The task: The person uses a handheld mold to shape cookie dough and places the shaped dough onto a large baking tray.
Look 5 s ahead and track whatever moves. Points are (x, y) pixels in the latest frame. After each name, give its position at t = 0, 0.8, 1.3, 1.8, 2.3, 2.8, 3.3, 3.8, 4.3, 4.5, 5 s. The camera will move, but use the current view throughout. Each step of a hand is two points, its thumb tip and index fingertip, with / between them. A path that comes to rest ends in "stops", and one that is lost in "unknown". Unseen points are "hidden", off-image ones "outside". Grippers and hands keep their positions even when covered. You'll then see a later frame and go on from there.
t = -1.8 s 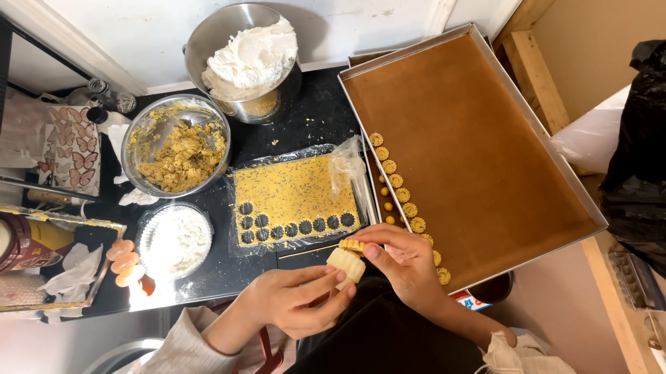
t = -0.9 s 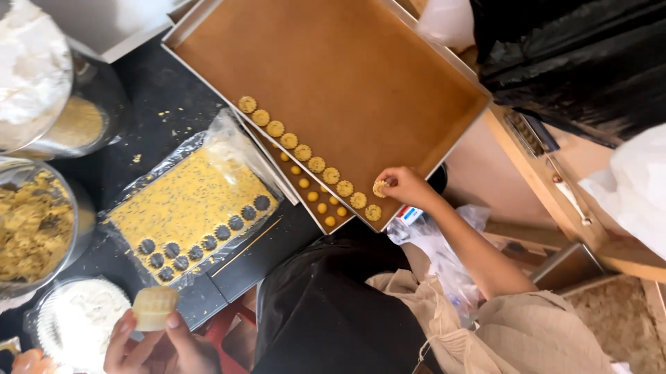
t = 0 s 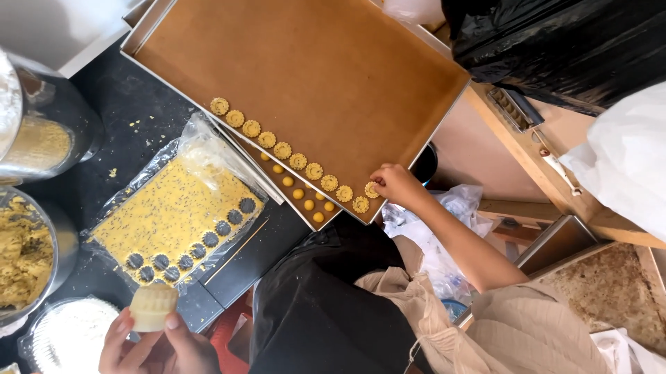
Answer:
cream plastic cookie mold: (153, 308) (237, 273) (234, 292) (191, 265) (182, 254) (184, 254) (187, 254) (191, 256) (192, 257) (188, 259) (148, 296)
left hand: (168, 307)/(154, 318) (216, 283)/(225, 269) (233, 290)/(245, 269) (192, 311)/(213, 288) (182, 348)/(192, 328) (171, 335)/(180, 318) (174, 307)/(171, 297) (197, 258)/(179, 257) (195, 260)/(174, 259) (198, 260)/(173, 256) (145, 294)/(166, 275)
right hand: (374, 187)/(372, 179) (261, 281)/(237, 243) (235, 307)/(208, 292) (194, 278)/(190, 253) (193, 258)/(172, 252) (198, 255)/(176, 254) (201, 255)/(184, 254) (190, 253)/(186, 248) (197, 251)/(190, 243) (188, 257)/(181, 248) (154, 317)/(118, 296)

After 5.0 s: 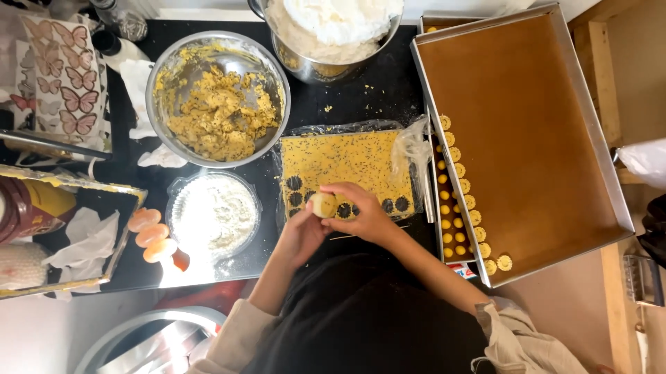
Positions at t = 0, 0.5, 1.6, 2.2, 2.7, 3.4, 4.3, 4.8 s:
cream plastic cookie mold: (321, 205) (333, 224) (344, 215) (348, 229) (350, 234) (349, 237) (351, 242) (351, 251)
round fluted dough cookie: (328, 206) (334, 221) (357, 206) (362, 217) (366, 221) (364, 220) (363, 225) (364, 234)
left hand: (308, 200)/(325, 198) (318, 209)/(342, 212) (330, 221)/(338, 200) (341, 240)/(336, 215) (355, 252)/(337, 223) (358, 253)/(336, 236) (353, 254)/(351, 259) (353, 262)/(360, 276)
right hand: (328, 224)/(323, 189) (330, 233)/(337, 204) (354, 235)/(367, 192) (364, 237)/(366, 207) (361, 235)/(363, 208) (365, 231)/(364, 207) (375, 248)/(365, 209) (373, 249)/(361, 220)

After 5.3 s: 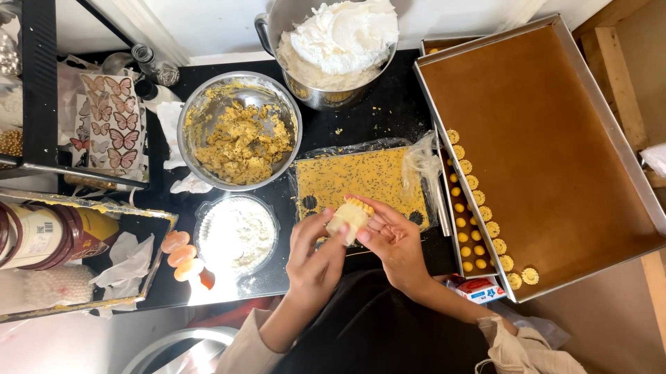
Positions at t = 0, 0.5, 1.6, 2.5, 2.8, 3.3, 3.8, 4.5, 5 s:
cream plastic cookie mold: (348, 221) (341, 225) (348, 233) (339, 231) (372, 228) (390, 233) (405, 234) (367, 266) (244, 246)
round fluted dough cookie: (359, 206) (356, 214) (365, 210) (533, 245) (527, 249) (527, 252) (525, 255) (521, 262) hidden
left hand: (346, 244)/(354, 234) (347, 237)/(330, 212) (361, 246)/(336, 228) (337, 237)/(327, 216) (368, 234)/(360, 212) (387, 239)/(380, 216) (399, 241)/(388, 217) (365, 276)/(369, 243) (244, 284)/(258, 258)
right hand: (359, 234)/(355, 199) (353, 235)/(359, 200) (372, 221)/(364, 199) (526, 246)/(529, 237) (518, 250)/(520, 245) (518, 253)/(521, 247) (518, 241)/(524, 233) (373, 275)/(368, 248) (248, 260)/(231, 236)

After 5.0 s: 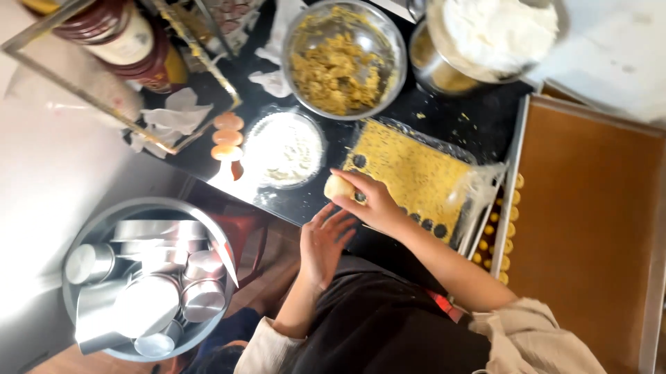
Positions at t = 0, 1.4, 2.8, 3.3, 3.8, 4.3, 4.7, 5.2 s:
cream plastic cookie mold: (338, 189) (287, 146) (295, 142) (303, 149) (419, 180) (405, 188) stops
left hand: (315, 220)/(337, 206) (270, 198)/(269, 190) (280, 244)/(281, 235) (309, 242)/(313, 236) (317, 240)/(320, 235) (335, 232)/(339, 227) stops
right hand: (334, 203)/(333, 173) (286, 148)/(283, 141) (301, 136)/(295, 131) (296, 151)/(299, 139) (412, 188)/(416, 173) (397, 196)/(402, 179) (399, 198)/(399, 179) (399, 198)/(397, 180)

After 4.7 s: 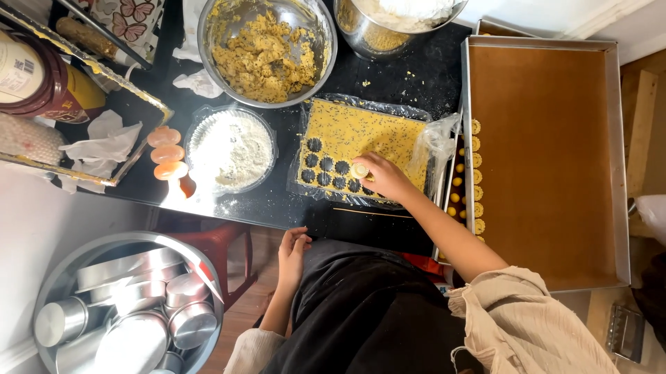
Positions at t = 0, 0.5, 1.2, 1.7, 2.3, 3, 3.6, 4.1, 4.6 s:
cream plastic cookie mold: (360, 169) (359, 169) (359, 168) (357, 174) (354, 170) (332, 156) (384, 229) (427, 247) (444, 253)
round fluted dough cookie: hidden hidden hidden hidden hidden hidden (385, 227) (427, 243) (444, 251)
left hand: (302, 237)/(306, 229) (301, 236)/(305, 227) (336, 188)/(336, 178) (364, 179)/(356, 163) (359, 175)/(351, 160) (338, 159)/(330, 152) (369, 213)/(390, 214) (414, 226)/(430, 237) (428, 233)/(445, 239)
right hand: (360, 181)/(354, 162) (359, 180)/(353, 163) (360, 179)/(354, 165) (357, 175)/(359, 165) (354, 175)/(363, 163) (375, 172)/(378, 171) (385, 246)/(390, 216) (429, 259)/(446, 241) (445, 262)/(470, 248)

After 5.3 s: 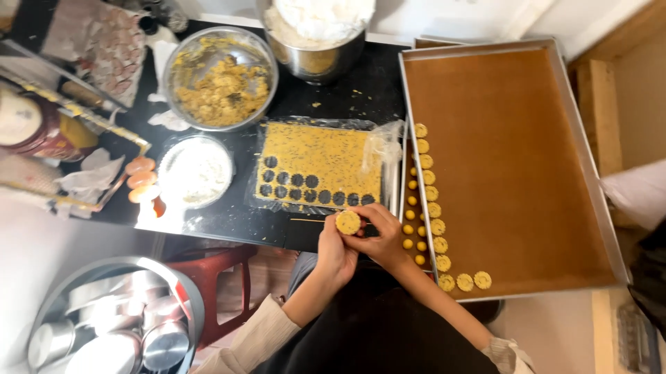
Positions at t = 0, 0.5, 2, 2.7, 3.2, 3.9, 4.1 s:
cream plastic cookie mold: (348, 223) (335, 225) (360, 219) (378, 207) (358, 186) (340, 181) (340, 182)
round fluted dough cookie: (348, 221) (339, 223) (367, 219) (383, 205) (371, 181) (353, 172) (353, 171)
left hand: (338, 214)/(351, 214) (320, 218)/(331, 219) (338, 213)/(347, 220) (358, 196)/(375, 199) (346, 190)/(351, 178) (340, 190)/(333, 175) (341, 192)/(333, 176)
right hand: (343, 231)/(352, 209) (328, 238)/(336, 213) (358, 231)/(364, 205) (373, 221)/(382, 192) (364, 194)/(376, 171) (354, 176)/(358, 163) (356, 177)/(357, 164)

